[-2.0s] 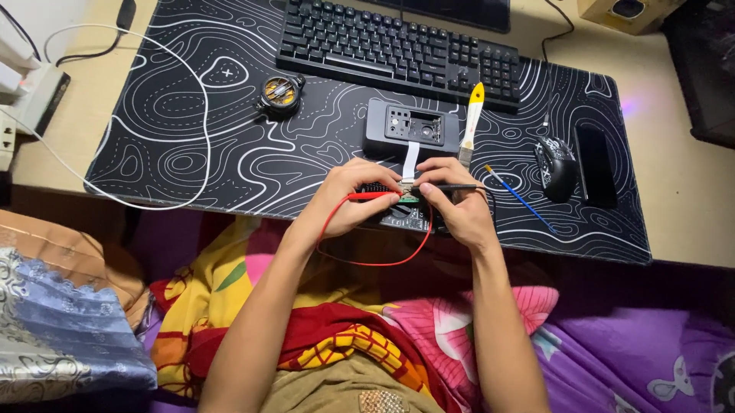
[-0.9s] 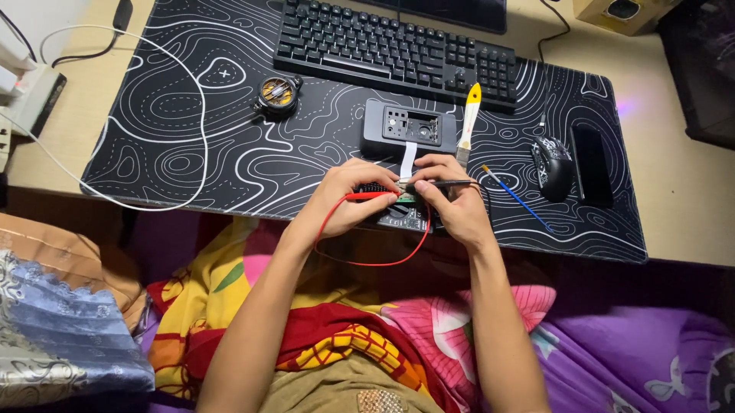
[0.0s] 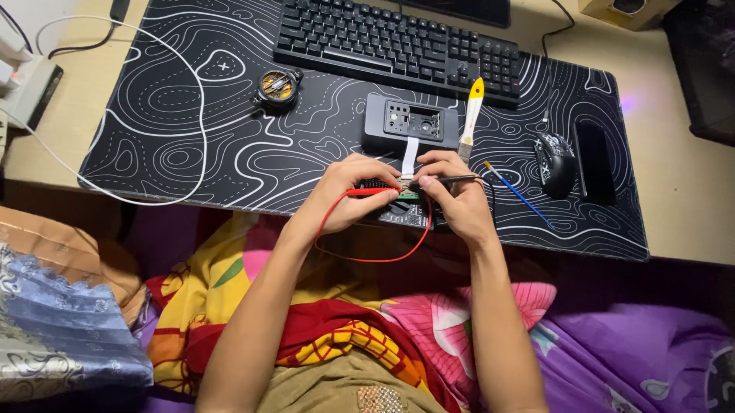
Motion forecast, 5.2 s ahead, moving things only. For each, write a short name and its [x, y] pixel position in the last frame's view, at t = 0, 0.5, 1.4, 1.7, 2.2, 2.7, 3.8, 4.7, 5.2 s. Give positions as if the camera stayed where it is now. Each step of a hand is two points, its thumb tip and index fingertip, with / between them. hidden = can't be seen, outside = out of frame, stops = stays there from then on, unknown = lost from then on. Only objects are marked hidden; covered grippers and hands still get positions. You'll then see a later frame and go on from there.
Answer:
right hand: [421, 179]/[415, 178] [422, 178]/[417, 178] [424, 176]/[421, 178] [424, 177]/[420, 178] [427, 176]/[423, 178] [428, 176]/[425, 179] [435, 172]/[430, 178] stops

